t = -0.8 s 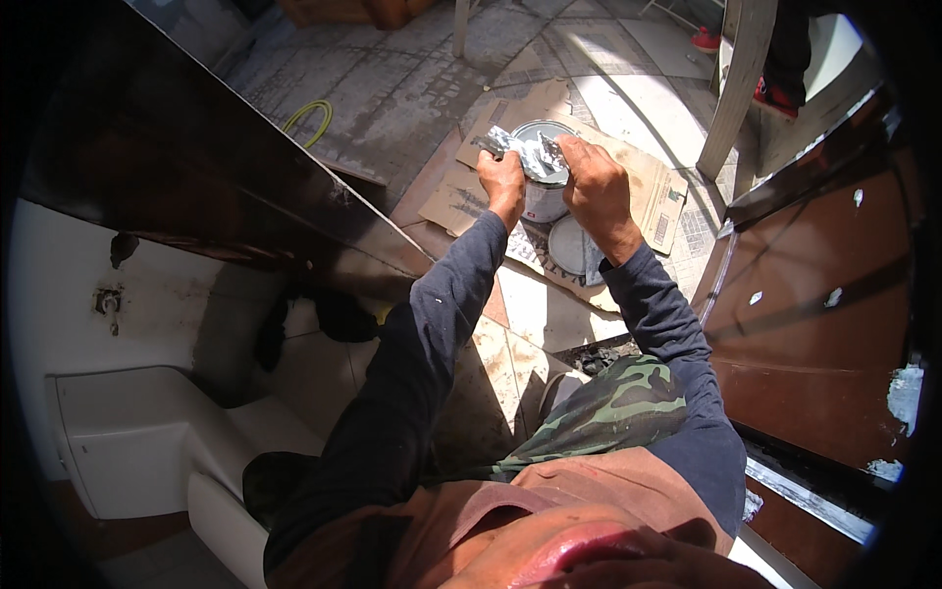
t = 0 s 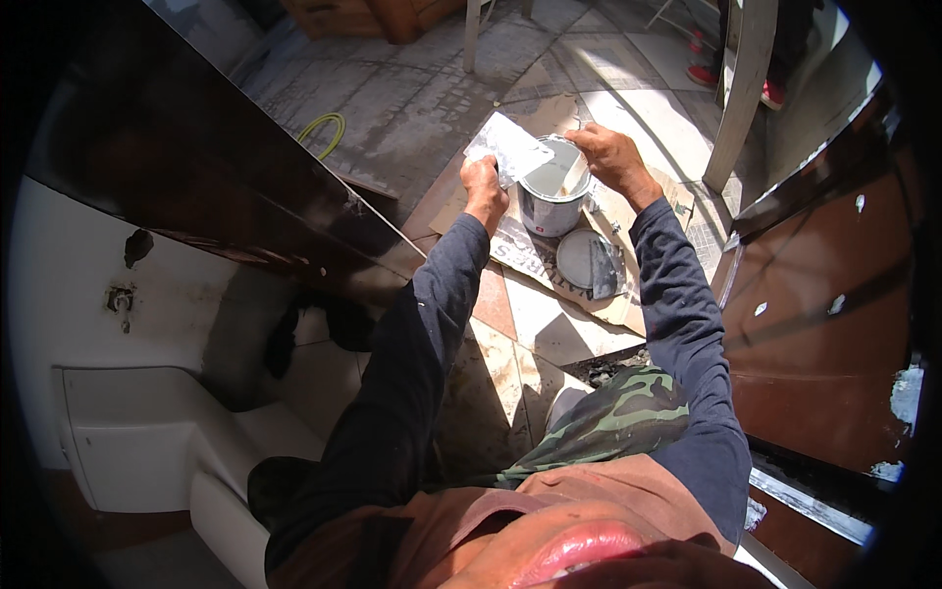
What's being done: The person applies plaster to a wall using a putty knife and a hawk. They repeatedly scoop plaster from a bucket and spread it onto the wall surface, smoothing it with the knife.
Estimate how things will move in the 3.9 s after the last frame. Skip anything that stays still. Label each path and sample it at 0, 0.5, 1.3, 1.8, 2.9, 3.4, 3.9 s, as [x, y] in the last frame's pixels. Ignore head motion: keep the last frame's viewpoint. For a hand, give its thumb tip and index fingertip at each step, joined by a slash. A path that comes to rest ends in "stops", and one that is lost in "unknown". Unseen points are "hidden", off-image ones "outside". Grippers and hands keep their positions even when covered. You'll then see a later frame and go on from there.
flat metal plaster plate (hawk): [508, 149] [518, 148] [529, 146] [466, 112] [535, 178] [448, 229] [168, 322]
small wooden-handled putty knife: [577, 130] [589, 142] [656, 181] [641, 197] [589, 185] [492, 251] [349, 354]
left hand: [495, 155]/[493, 147] [501, 156]/[497, 147] [489, 139]/[481, 127] [422, 119]/[415, 112] [500, 178]/[500, 162] [394, 224]/[409, 189] [114, 314]/[118, 282]
right hand: [578, 144]/[562, 132] [593, 152]/[588, 149] [661, 185]/[645, 179] [649, 248]/[646, 194] [627, 210]/[583, 183] [721, 181]/[702, 146] [357, 368]/[351, 344]

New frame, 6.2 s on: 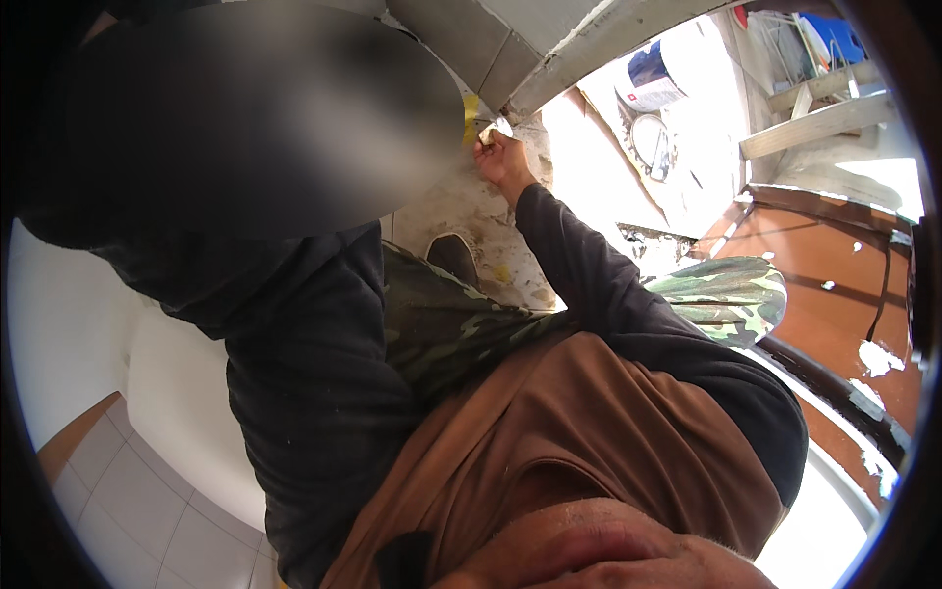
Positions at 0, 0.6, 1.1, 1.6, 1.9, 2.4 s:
small wooden-handled putty knife: [487, 134] [504, 112] [494, 127] [512, 126] [785, 4] hidden
right hand: [494, 131]/[488, 128] [512, 110]/[505, 107] [494, 127]/[492, 125] [513, 123]/[505, 113] unknown

